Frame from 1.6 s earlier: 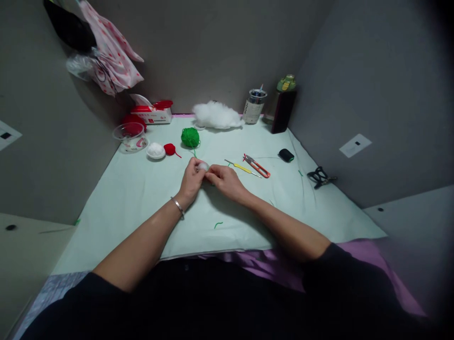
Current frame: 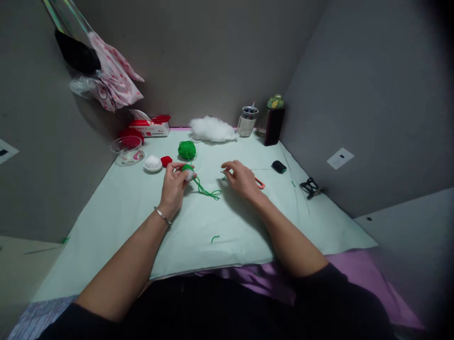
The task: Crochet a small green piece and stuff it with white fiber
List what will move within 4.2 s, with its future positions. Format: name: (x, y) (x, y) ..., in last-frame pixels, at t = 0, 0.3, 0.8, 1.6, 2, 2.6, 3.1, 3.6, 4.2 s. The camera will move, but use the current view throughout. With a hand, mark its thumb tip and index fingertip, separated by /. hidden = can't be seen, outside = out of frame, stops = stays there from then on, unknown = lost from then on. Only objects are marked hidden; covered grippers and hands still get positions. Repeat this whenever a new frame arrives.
small green crochet piece with white stuffing: (188, 171) (196, 173) (197, 175) (198, 176) (199, 179) (199, 176) (202, 179) (205, 179) (201, 177)
yellow-handled crochet hook: (234, 178) (229, 171) (215, 191) (221, 198) (219, 194) (209, 199) (218, 181) (219, 182) (229, 181)
left hand: (192, 172)/(184, 167) (199, 176)/(195, 169) (200, 177)/(197, 169) (202, 180)/(199, 170) (203, 179)/(201, 175) (199, 178)/(199, 170) (205, 179)/(206, 169) (209, 178)/(211, 169) (204, 178)/(203, 168)
right hand: (224, 175)/(218, 173) (235, 177)/(230, 179) (208, 177)/(204, 186) (205, 185)/(202, 190) (206, 182)/(204, 188) (201, 188)/(201, 197) (206, 176)/(210, 180) (208, 178)/(208, 182) (221, 165)/(219, 171)

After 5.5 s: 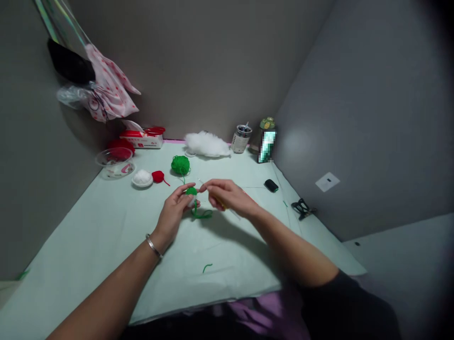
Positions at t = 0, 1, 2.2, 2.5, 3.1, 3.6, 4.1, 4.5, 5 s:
small green crochet piece with white stuffing: (191, 194) (195, 197) (197, 197) (199, 200) (197, 200) (200, 198) (203, 197) (190, 195) (201, 198)
yellow-handled crochet hook: (221, 204) (216, 216) (211, 206) (215, 203) (210, 211) (219, 202) (214, 205) (220, 200) (216, 207)
left hand: (196, 194)/(196, 184) (199, 198)/(199, 188) (196, 196)/(202, 188) (201, 199)/(204, 191) (201, 201)/(201, 196) (196, 194)/(202, 192) (204, 198)/(208, 192) (196, 195)/(194, 190) (200, 195)/(207, 195)
right hand: (209, 186)/(202, 191) (204, 201)/(198, 207) (201, 198)/(204, 202) (197, 201)/(205, 210) (199, 210)/(201, 216) (201, 201)/(207, 206) (197, 202)/(202, 210) (199, 204)/(201, 193) (202, 205)/(200, 208)

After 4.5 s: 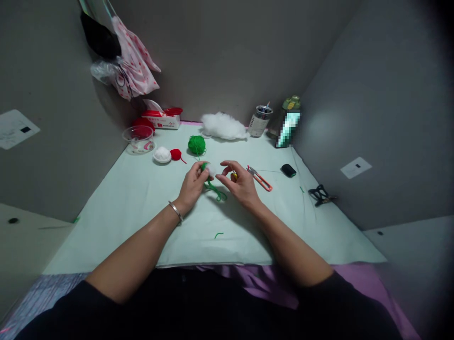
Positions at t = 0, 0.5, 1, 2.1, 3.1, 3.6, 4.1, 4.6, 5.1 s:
small green crochet piece with white stuffing: (206, 169) (217, 172) (210, 166) (210, 177) (212, 175) (211, 173) (213, 174) stops
yellow-handled crochet hook: (235, 176) (231, 181) (243, 172) (228, 184) (232, 180) (230, 181) (239, 179) (237, 177) (233, 177)
left hand: (212, 169)/(210, 165) (216, 168)/(222, 171) (213, 166)/(212, 163) (218, 179)/(209, 174) (219, 175)/(211, 173) (214, 173)/(210, 172) (216, 176)/(212, 175) (217, 178)/(214, 178) (221, 175)/(214, 177)
right hand: (214, 177)/(217, 168) (217, 179)/(216, 181) (227, 168)/(224, 167) (217, 181)/(220, 187) (216, 177)/(219, 185) (215, 177)/(219, 188) (236, 158)/(227, 170) (230, 160)/(227, 172) (216, 177)/(225, 183)

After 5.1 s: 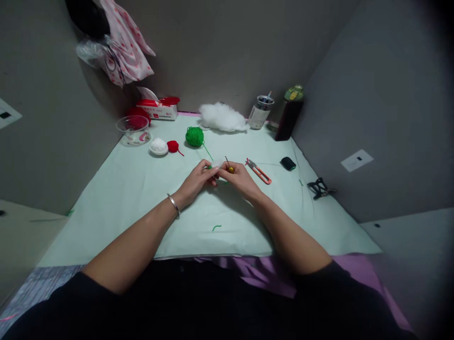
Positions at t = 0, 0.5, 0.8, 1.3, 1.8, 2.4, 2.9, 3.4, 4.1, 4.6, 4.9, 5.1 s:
small green crochet piece with white stuffing: (213, 168) (205, 167) (210, 166) (214, 169) (211, 169) (210, 168) (214, 166) (208, 166) (204, 157) (208, 163) stops
yellow-handled crochet hook: (231, 169) (224, 172) (231, 169) (232, 169) (224, 175) (223, 178) (234, 170) (221, 176) (231, 173) (230, 186) stops
left hand: (219, 167)/(212, 170) (212, 170)/(207, 164) (218, 170)/(212, 164) (220, 170)/(216, 165) (212, 169)/(209, 165) (215, 169)/(209, 164) (214, 162)/(216, 162) (212, 169)/(207, 162) (208, 163)/(204, 151) (211, 167)/(209, 157) (212, 169)/(210, 159) (213, 168)/(211, 162)
right hand: (214, 169)/(224, 176) (210, 171)/(212, 180) (213, 164)/(221, 176) (217, 171)/(223, 178) (210, 175)/(216, 180) (213, 175)/(216, 181) (214, 166)/(221, 176) (211, 177)/(211, 182) (220, 164)/(220, 170) (213, 173)/(211, 179) (217, 172)/(213, 177) (217, 168)/(214, 175)

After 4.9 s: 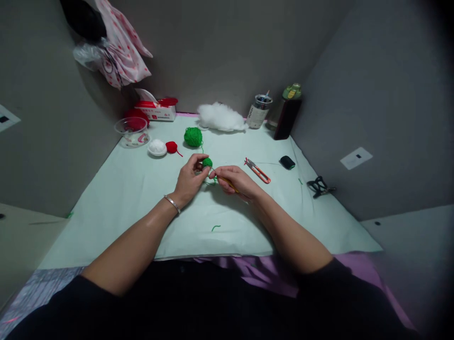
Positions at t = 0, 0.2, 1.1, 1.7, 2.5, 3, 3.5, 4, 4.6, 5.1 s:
small green crochet piece with white stuffing: (207, 163) (209, 165) (198, 159) (204, 162) (211, 168) (207, 167) (213, 163) (209, 162) (212, 164) (206, 166)
yellow-handled crochet hook: (231, 186) (232, 185) (228, 193) (234, 180) (228, 175) (221, 174) (224, 174) (229, 168) (229, 173) (224, 173)
left hand: (211, 169)/(209, 159) (212, 169)/(210, 162) (202, 162)/(204, 156) (205, 162)/(209, 157) (217, 170)/(217, 164) (210, 169)/(207, 163) (214, 167)/(214, 156) (211, 168)/(210, 157) (214, 169)/(216, 160) (209, 171)/(208, 163)
right hand: (215, 172)/(211, 178) (215, 169)/(212, 176) (211, 175)/(211, 185) (222, 159)/(226, 165) (215, 165)/(218, 175) (208, 174)/(210, 181) (210, 172)/(211, 179) (215, 166)/(213, 166) (219, 159)/(214, 165) (209, 172)/(215, 179)

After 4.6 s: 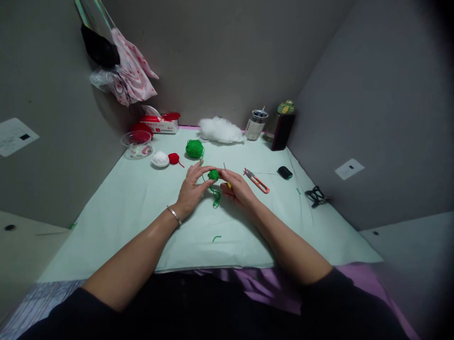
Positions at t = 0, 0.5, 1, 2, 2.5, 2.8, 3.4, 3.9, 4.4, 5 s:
small green crochet piece with white stuffing: (213, 175) (207, 177) (211, 176) (201, 171) (203, 172) (204, 173) (205, 177) stops
yellow-handled crochet hook: (228, 183) (224, 184) (229, 180) (225, 200) stops
large wad of white fiber stuffing: (220, 131) (220, 131) (220, 131) (220, 131) (218, 130) (212, 131) (210, 132) (207, 129) (218, 131) (221, 135)
left hand: (214, 180)/(216, 171) (209, 182)/(208, 174) (213, 180)/(212, 175) (205, 168)/(203, 169) (208, 168)/(208, 170) (209, 169)/(208, 170) (210, 175)/(207, 175) stops
right hand: (219, 171)/(214, 176) (209, 183)/(215, 189) (213, 178)/(217, 185) (230, 163)/(231, 162) (231, 142)/(235, 139) (227, 147)/(230, 142) (218, 155)/(220, 150) (217, 144)/(220, 141) (231, 140)/(234, 137) (232, 150)/(234, 145)

